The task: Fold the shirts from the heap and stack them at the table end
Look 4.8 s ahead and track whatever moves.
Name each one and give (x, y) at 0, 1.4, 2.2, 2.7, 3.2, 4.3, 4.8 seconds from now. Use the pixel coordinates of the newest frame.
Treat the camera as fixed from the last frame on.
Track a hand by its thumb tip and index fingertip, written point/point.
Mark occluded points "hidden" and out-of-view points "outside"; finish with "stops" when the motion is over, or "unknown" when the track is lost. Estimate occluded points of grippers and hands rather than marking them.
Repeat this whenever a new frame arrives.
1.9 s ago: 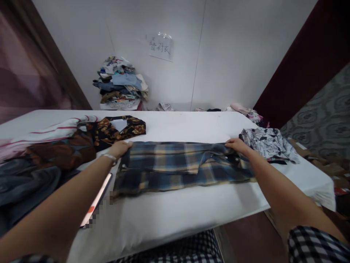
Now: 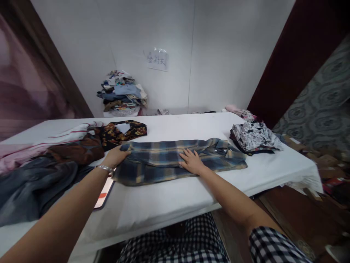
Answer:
blue and tan plaid shirt: (178, 161) (191, 159) (193, 159) (176, 160) (179, 160) (196, 156) (193, 156)
right hand: (178, 163)/(178, 155) (190, 154)/(187, 149) (167, 155)/(169, 148) (178, 152)/(176, 147) (208, 150)/(209, 146) (206, 145)/(190, 148) (197, 145)/(188, 148)

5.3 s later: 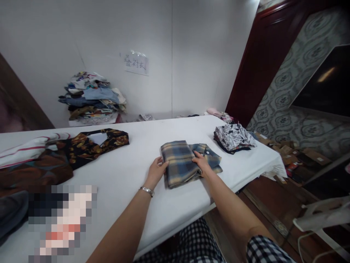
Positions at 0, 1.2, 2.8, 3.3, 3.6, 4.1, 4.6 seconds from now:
blue and tan plaid shirt: (186, 162) (161, 167) (166, 176) stops
left hand: (168, 161)/(162, 156) (138, 167)/(132, 171) (146, 201)/(146, 194) (147, 166)/(148, 164) (148, 181)/(148, 180) (148, 173)/(149, 171) (150, 175)/(151, 175)
right hand: (192, 158)/(193, 148) (182, 164)/(187, 153) (196, 183)/(192, 165) (188, 161)/(189, 150) (191, 174)/(190, 163) (188, 164)/(189, 153) (189, 169)/(189, 162)

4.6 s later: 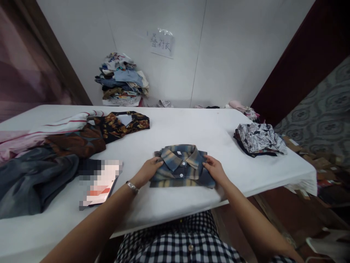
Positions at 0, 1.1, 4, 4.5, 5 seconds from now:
blue and tan plaid shirt: (181, 167) (180, 151) (243, 131) (245, 131) (249, 130)
left hand: (167, 162)/(167, 161) (164, 150)/(156, 139) unknown
right hand: (203, 163)/(203, 156) (203, 150)/(208, 138) (249, 125)/(255, 127) unknown

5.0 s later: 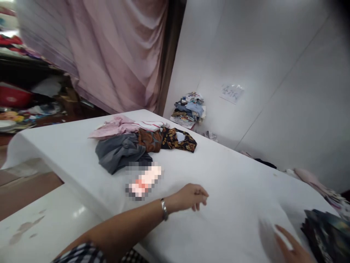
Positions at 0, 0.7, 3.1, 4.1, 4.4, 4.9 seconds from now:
black and gold floral shirt: (178, 140) (181, 141) (212, 178) (244, 155) (215, 188) (212, 185)
left hand: (205, 199)/(207, 198) (170, 142)/(171, 142) (212, 194)/(214, 203) (265, 118)/(268, 108) (232, 153)/(234, 142) (200, 195)/(198, 189)
right hand: (266, 234)/(264, 226) (211, 214)/(209, 202) (236, 203)/(234, 195) (280, 190)/(301, 173) (263, 213)/(271, 198) (230, 233)/(231, 216)

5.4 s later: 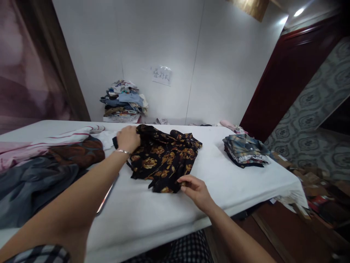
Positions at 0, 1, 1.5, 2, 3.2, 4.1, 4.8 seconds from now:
black and gold floral shirt: (163, 157) (175, 159) (172, 158) (170, 159) (180, 104) (170, 157) (169, 158)
left hand: (140, 134)/(137, 131) (161, 175)/(163, 177) (131, 179)/(137, 173) (152, 182)/(153, 167) (131, 75)/(131, 71) (140, 185)/(147, 178) (140, 193)/(145, 184)
right hand: (183, 188)/(180, 180) (238, 159)/(237, 157) (223, 164)/(224, 163) (200, 157)/(203, 157) (237, 100)/(237, 99) (220, 177)/(222, 163) (218, 174)/(221, 162)

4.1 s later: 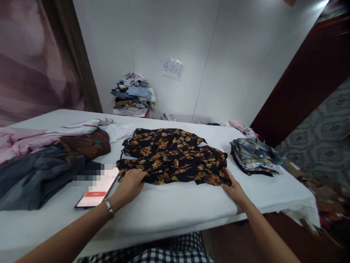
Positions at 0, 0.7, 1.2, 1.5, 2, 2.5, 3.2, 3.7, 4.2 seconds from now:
black and gold floral shirt: (172, 157) (171, 158) (172, 158) (170, 163) (168, 151) (167, 150) (179, 150) (170, 152) (182, 158)
left hand: (141, 182)/(148, 176) (139, 190)/(145, 182) (138, 187)/(141, 186) (136, 201)/(141, 200) (137, 169)/(137, 168) (136, 159)/(129, 152) (153, 189)/(155, 178) (136, 174)/(141, 168) (145, 178)/(148, 181)
right hand: (222, 183)/(226, 169) (221, 181)/(226, 168) (242, 168)/(245, 160) (228, 189)/(235, 176) (251, 131)/(242, 126) (208, 151)/(209, 150) (217, 126)/(215, 125) (219, 156)/(221, 155) unknown

